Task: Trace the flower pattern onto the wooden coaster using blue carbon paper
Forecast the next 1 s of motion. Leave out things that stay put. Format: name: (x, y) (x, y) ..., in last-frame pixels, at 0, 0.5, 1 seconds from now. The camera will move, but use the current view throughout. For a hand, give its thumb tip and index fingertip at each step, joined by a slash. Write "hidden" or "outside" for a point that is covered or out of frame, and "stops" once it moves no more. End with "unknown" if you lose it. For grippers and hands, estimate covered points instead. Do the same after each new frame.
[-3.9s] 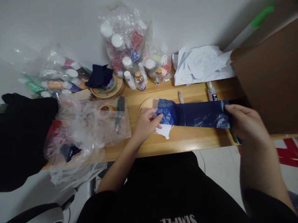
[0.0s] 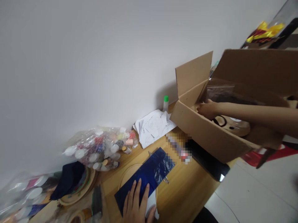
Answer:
large black-handled scissors: (219, 120) (216, 144) (206, 216)
left hand: (146, 200)/(147, 185) (148, 202)/(148, 185) outside/(155, 186)

